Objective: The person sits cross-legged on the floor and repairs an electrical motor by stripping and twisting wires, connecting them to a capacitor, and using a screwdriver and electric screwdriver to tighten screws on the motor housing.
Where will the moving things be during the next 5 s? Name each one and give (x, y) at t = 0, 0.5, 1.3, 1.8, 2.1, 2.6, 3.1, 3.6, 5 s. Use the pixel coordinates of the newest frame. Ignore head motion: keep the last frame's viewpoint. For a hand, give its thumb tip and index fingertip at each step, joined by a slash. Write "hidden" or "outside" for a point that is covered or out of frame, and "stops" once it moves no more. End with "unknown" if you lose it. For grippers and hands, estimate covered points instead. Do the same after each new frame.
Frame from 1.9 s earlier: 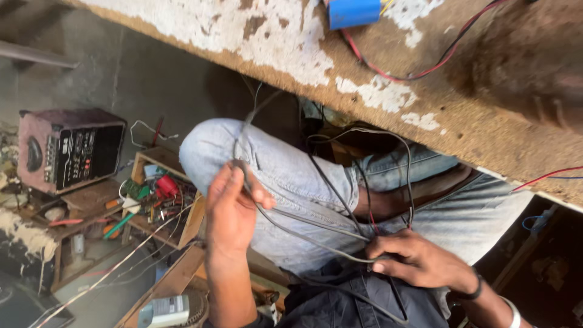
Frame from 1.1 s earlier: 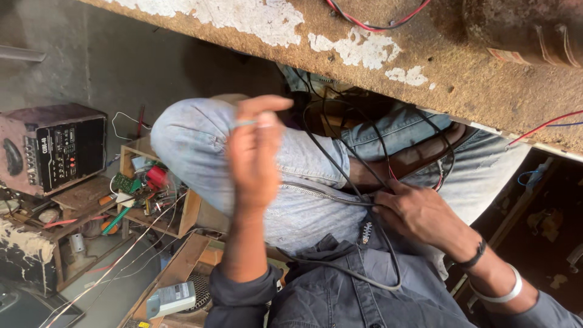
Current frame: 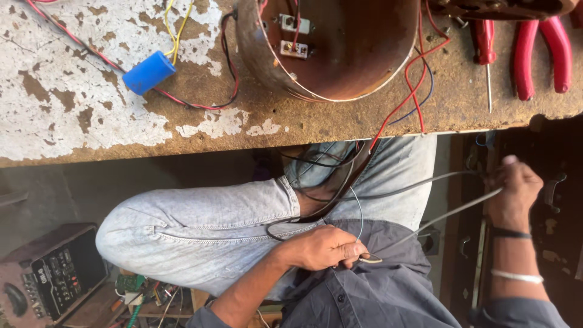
grey power cord with plug: (437, 219) (368, 213) (406, 187) (393, 228) (385, 229) (449, 244) (419, 234) (408, 234) (421, 236)
left hand: (359, 247)/(361, 256) (335, 195)/(334, 219) (324, 193)/(319, 214) (319, 184)/(313, 203) (318, 184)/(315, 203) (315, 183)/(314, 201) (314, 178)/(313, 196) (319, 182)/(316, 199) (328, 181)/(323, 199)
right hand: (509, 156)/(505, 182) (388, 224)/(398, 208) (468, 178)/(471, 173) (317, 273)/(312, 260) (347, 282)/(341, 273) outside outside outside outside

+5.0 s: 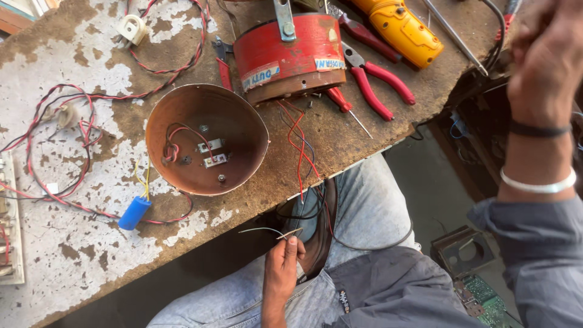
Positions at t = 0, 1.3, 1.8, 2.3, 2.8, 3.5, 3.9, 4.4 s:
grey power cord with plug: (378, 249) (363, 252) (329, 262) (345, 256) stops
left hand: (294, 236)/(302, 252) (330, 241)/(334, 257) (301, 245)/(313, 243) (312, 243)/(322, 272) (317, 236)/(321, 265) (315, 238)/(318, 269) stops
right hand: (570, 6)/(538, 34) (429, 158)/(432, 144) (337, 246)/(334, 242) (365, 208)/(359, 218) (355, 196)/(350, 201) (356, 192)/(352, 201) (356, 197)/(354, 207) (354, 198)/(351, 207)

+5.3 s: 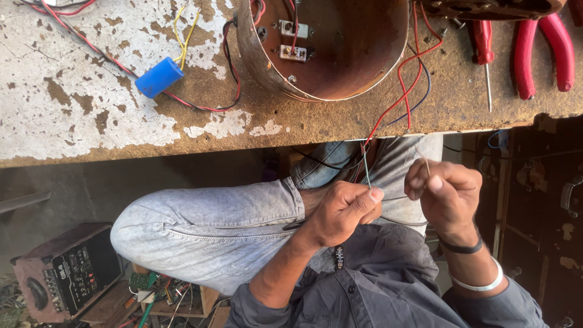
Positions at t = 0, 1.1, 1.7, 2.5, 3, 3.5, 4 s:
right hand: (433, 181)/(418, 186) (410, 160)/(401, 170) (410, 160)/(400, 168) (408, 165)/(400, 175) (410, 162)/(402, 172) (398, 173)/(399, 189) (398, 171)/(398, 186)

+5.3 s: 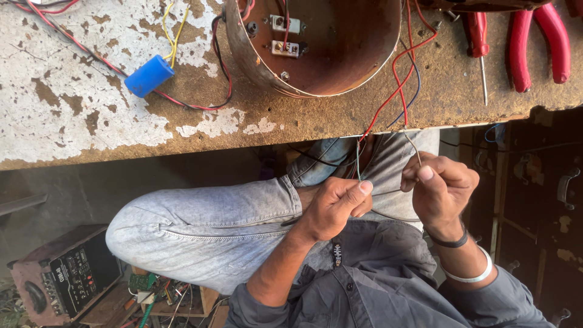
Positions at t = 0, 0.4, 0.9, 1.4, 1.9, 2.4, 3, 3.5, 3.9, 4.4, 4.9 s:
grey power cord with plug: (392, 217) (391, 217) (408, 218) (362, 214) (351, 205) (358, 194) (388, 228) stops
blue capacitor with yellow leads: (148, 77) (148, 77) (148, 77) (148, 77) (148, 77) (148, 77) (143, 82) (137, 87) (133, 91) (92, 106) (316, 169)
red and blue motor lead wires: (401, 87) (401, 87) (401, 87) (401, 87) (401, 87) (401, 87) (402, 92) (410, 95) (403, 92) (413, 83) (406, 100)
left hand: (365, 184)/(351, 211) (364, 183)/(350, 210) (384, 218)/(365, 226) (400, 239)/(385, 242) (373, 260)/(380, 228) (305, 263)/(312, 208) (195, 58)/(163, 25) (188, 26)/(179, 17) (181, 27)/(172, 24) (139, 77)/(115, 65) (362, 171)/(359, 164)
right hand: (425, 168)/(414, 179) (426, 167)/(414, 172) (518, 150)/(503, 149) (521, 95)/(513, 109) (390, 200)/(389, 204) (368, 186)/(367, 174) (407, 126)/(414, 125) (417, 153)/(420, 139) (420, 157)/(421, 146) (430, 155)/(445, 152) (408, 167)/(421, 164)

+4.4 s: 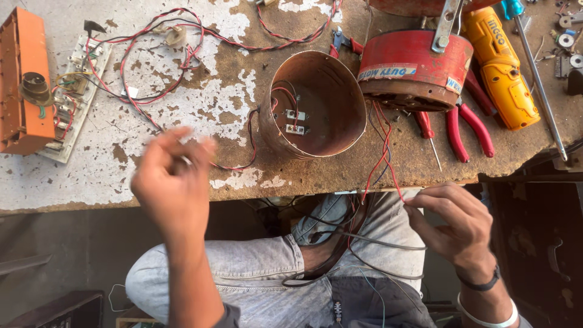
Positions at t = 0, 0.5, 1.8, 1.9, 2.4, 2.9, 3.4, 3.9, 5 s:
blue capacitor with yellow leads: (182, 162) (322, 206) hidden hidden hidden hidden hidden hidden (351, 225)
left hand: (211, 147)/(197, 140) (355, 209)/(353, 206) (397, 217)/(394, 210) (397, 218)/(396, 212) (392, 213)/(393, 204) (392, 214)/(392, 204) (392, 214)/(392, 206) (390, 213)/(392, 208) (354, 181)/(365, 180)
right hand: (406, 204)/(415, 200) (391, 212)/(398, 207) (401, 216)/(412, 208) (406, 217)/(415, 214) (415, 213)/(421, 204) (395, 217)/(404, 212) (394, 214)/(408, 204) (411, 213)/(400, 224) (378, 211)/(372, 189)

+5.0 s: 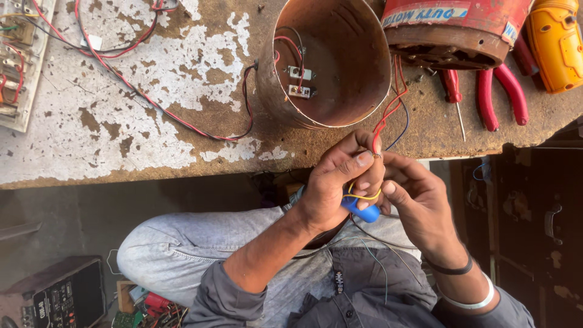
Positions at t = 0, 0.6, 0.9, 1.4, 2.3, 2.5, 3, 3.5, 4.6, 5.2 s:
blue capacitor with yellow leads: (362, 209) (359, 201) (390, 181) hidden hidden hidden hidden hidden hidden (350, 147)
red and blue motor lead wires: (394, 109) (391, 122) (398, 112) (400, 111) (403, 88) (398, 93) (403, 99) (402, 98) (408, 105) (387, 113)
left hand: (364, 153)/(378, 152) (355, 156)/(356, 170) (403, 200)/(380, 184) (409, 183)/(368, 181) (399, 144)/(375, 140) (400, 142)/(384, 139) (409, 156)/(396, 148) (410, 155)/(392, 148) (408, 155)/(406, 151) (349, 185)/(336, 160)
right hand: (386, 184)/(379, 158) (396, 179)/(388, 180) (405, 173)/(401, 172) (400, 185)/(405, 174) (407, 139)/(423, 128) (411, 141)/(428, 137) (429, 156)/(409, 170) (412, 159)/(426, 158) (440, 147)/(421, 154) (380, 176)/(379, 183)

